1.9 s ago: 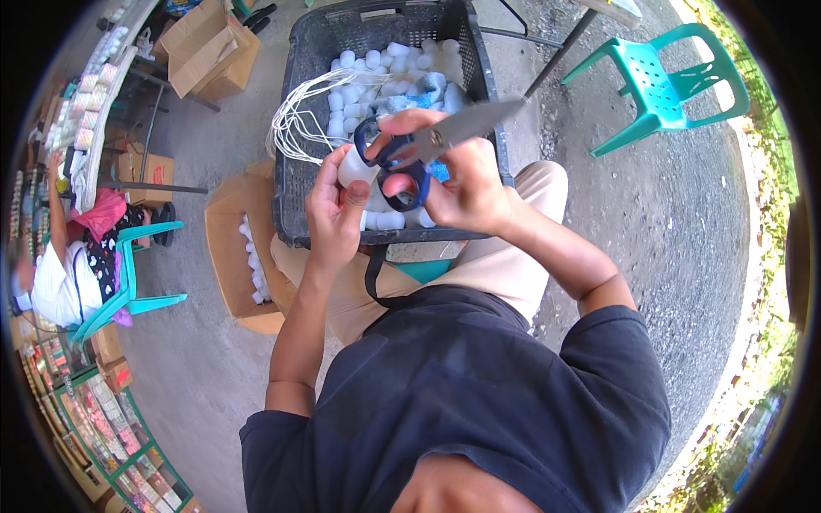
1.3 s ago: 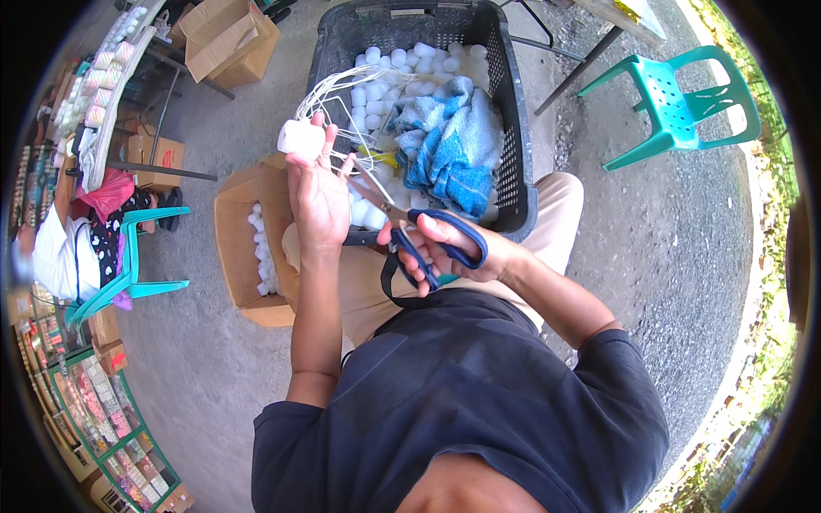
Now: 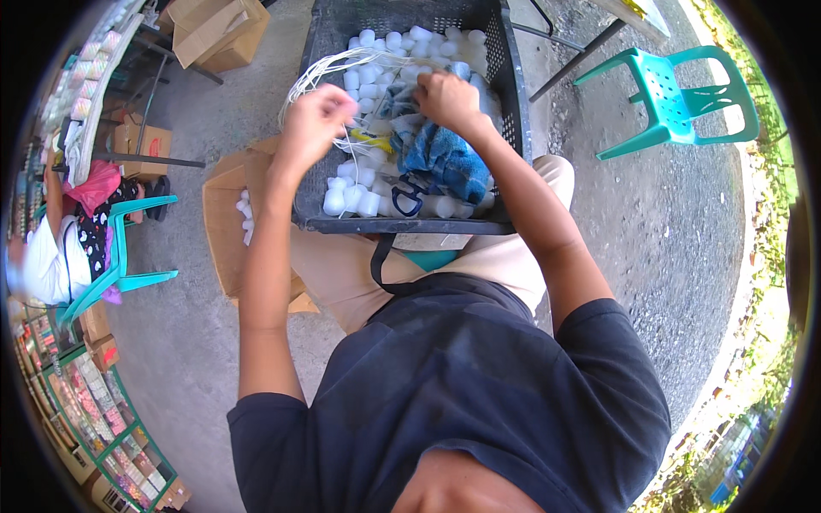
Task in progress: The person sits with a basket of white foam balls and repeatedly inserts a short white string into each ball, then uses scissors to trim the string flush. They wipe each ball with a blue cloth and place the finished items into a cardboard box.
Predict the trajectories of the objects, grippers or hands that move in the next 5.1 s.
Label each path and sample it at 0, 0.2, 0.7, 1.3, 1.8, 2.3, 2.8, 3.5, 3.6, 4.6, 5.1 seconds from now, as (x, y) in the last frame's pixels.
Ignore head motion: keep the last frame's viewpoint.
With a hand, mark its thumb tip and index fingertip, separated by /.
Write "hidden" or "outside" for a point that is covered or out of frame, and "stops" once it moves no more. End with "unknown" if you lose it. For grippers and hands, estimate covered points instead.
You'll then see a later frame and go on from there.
blue and white cloth: (436, 144) (451, 122) (447, 125) (497, 78) (485, 19) (607, 14) (465, 110) (465, 113) (469, 111) (482, 112) (480, 115)
small white cylinder: hidden hidden hidden (359, 94) (369, 68) (378, 69) (377, 70) (375, 71) (399, 57) (352, 72) (332, 79)
left hand: (348, 115)/(346, 117) (368, 174)/(365, 158) (370, 163)/(364, 147) (342, 87)/(364, 92) (345, 68)/(369, 65) (348, 65)/(369, 64) (347, 94)/(363, 100) (351, 71)/(385, 90) (384, 80)/(391, 93) (342, 66)/(361, 63) (347, 78)/(367, 94)
right hand: (417, 90)/(430, 84) (477, 38)/(467, 44) (470, 88)/(479, 82) (563, 23)/(534, 13) outside unknown

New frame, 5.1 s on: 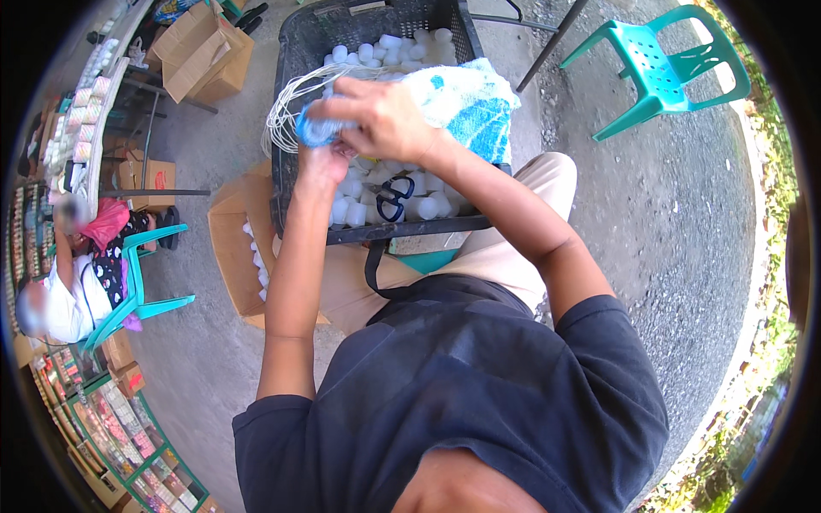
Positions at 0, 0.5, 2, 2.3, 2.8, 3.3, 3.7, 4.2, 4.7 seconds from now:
blue and white cloth: (443, 113) (424, 114) (444, 108) stops
small white cylinder: (292, 103) (272, 114) (297, 178) (314, 172) (318, 171) (307, 158) (311, 160) (316, 158) (319, 155)
left hand: (314, 97)/(334, 110) (245, 95)/(275, 98) (315, 165)/(316, 160) (280, 151)/(304, 154) (278, 150)/(306, 147) (306, 162)/(289, 144) (304, 166)/(295, 152) (313, 165)/(301, 144) (314, 165)/(301, 140)
right hand: (354, 116)/(330, 105) (368, 76)/(352, 62) (357, 162)/(358, 153) (359, 172)/(362, 164) (358, 169)/(362, 160) (368, 162)/(361, 155) (362, 161)/(363, 155) (355, 169)/(362, 158) (351, 176)/(359, 159)

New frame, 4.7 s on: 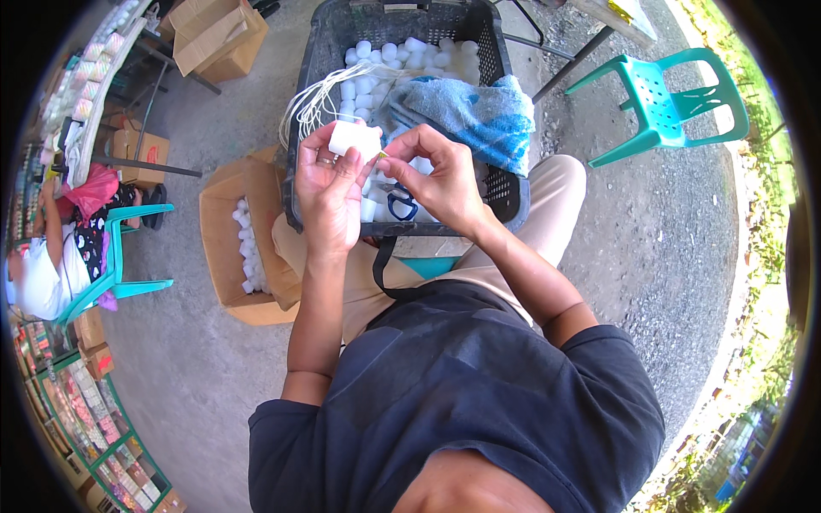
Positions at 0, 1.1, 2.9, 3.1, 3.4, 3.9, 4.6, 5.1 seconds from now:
small white cylinder: (355, 141) (367, 166) (374, 174) (378, 174) (376, 171) (376, 175) (381, 184) (387, 185)
short white string: (382, 154) (370, 134) (396, 146) (399, 144) (404, 149) (391, 137) (393, 151) (394, 151)
left hand: (350, 150)/(337, 123) (352, 142)/(364, 139) (388, 150)/(388, 145) (392, 147)/(394, 143) (400, 156)/(396, 152) (385, 143)/(387, 139) (391, 154)/(384, 155) (388, 151)/(387, 147)
right hand: (383, 168)/(394, 152) (391, 141)/(392, 137) (403, 149)/(409, 144) (406, 149)/(412, 142) (417, 144)/(418, 141) (406, 149)/(406, 146) (403, 152)/(397, 152) (403, 159)/(402, 152)

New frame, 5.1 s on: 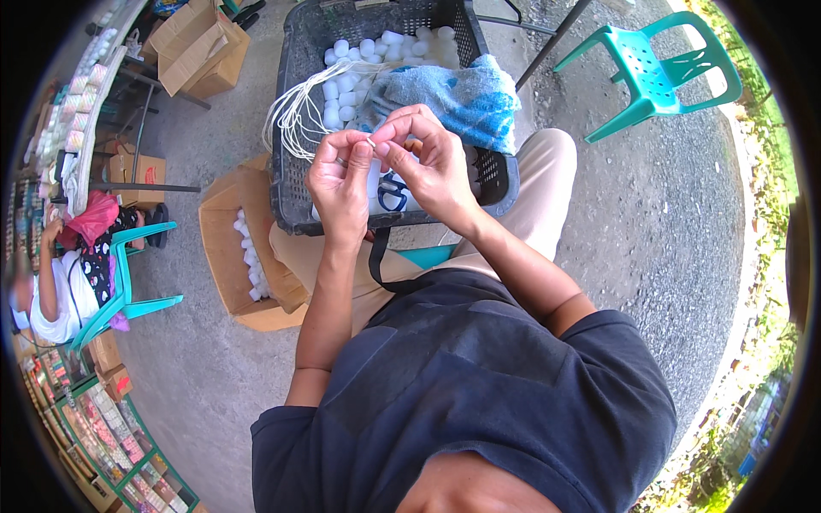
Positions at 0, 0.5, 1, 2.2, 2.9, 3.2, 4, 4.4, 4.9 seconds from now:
blue-handled scissors: (390, 189) (390, 189) (390, 189) (407, 180) (431, 86) (441, 87) (418, 99) (402, 105) (340, 179)
small white cylinder: (368, 177) (359, 177) (358, 180) (288, 158) (359, 163) (361, 151) (348, 152) (347, 154) (264, 136)
left hand: (365, 143)/(364, 139) (356, 138)/(354, 133) (340, 140)/(350, 130) (295, 160)/(289, 140) (344, 168)/(365, 144) (361, 160)/(371, 133) (344, 161)/(357, 134) (334, 157)/(351, 136) (258, 148)/(258, 114)
right hand: (380, 149)/(379, 142) (372, 152)/(375, 143) (369, 156)/(376, 145) (404, 183)/(394, 167) (412, 122)/(396, 62) (412, 123)/(402, 78) (397, 136)/(385, 81) (392, 131)/(373, 82) (343, 175)/(328, 201)

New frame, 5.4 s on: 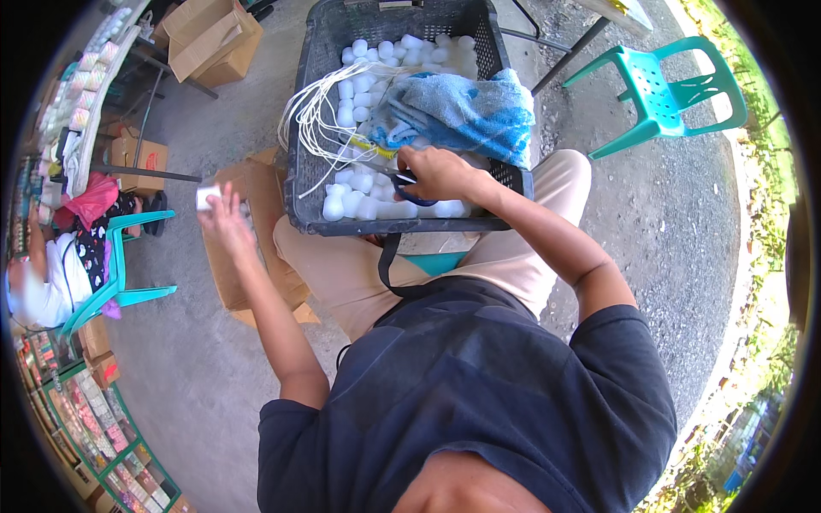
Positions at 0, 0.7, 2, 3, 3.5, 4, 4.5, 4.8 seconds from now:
blue and white cloth: (457, 115) (443, 88) (460, 48) (487, 102) (481, 99) (479, 100) (485, 105) (477, 112)
small white cylinder: hidden hidden (381, 70) (414, 77) (441, 63) (435, 57) (434, 77) (396, 76)
left hand: (214, 198)/(212, 195) (369, 144)/(367, 142) (363, 75)/(374, 72) (421, 89)/(415, 85) (417, 99)/(410, 84) (424, 106)/(423, 96) (449, 96)/(431, 64) (404, 75)/(402, 64)
right hand: (398, 193)/(401, 169) (413, 29)/(412, 28) outside (435, 56)/(420, 53) (465, 53)/(441, 52) (462, 62)/(446, 58) (448, 71)/(428, 68) (439, 67)/(415, 70)

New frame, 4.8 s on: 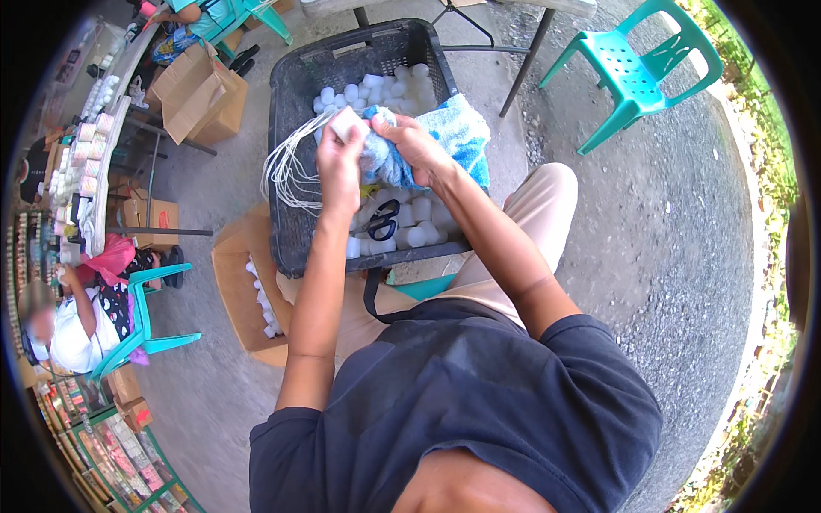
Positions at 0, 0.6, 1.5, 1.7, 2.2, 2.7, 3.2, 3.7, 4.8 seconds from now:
blue and white cloth: (430, 141) (399, 131) (421, 138) stops
small white cylinder: (348, 126) (327, 150) (281, 198) (296, 192) (296, 193) (288, 193) (326, 206) stops
left hand: (352, 124)/(353, 113) (319, 154)/(329, 132) (265, 194)/(282, 179) (263, 185)/(291, 175) (265, 187)/(289, 179) (276, 189)/(284, 181) (341, 208)/(319, 187) (336, 207)/(326, 193) (311, 183)/(308, 177)
right hand: (384, 108)/(366, 115) (355, 101)/(354, 86) (332, 183)/(329, 175) (334, 195)/(334, 187) (341, 194)/(339, 189) (339, 196)/(332, 193) (335, 184)/(319, 180) (333, 162)/(331, 156) (326, 179)/(324, 172)

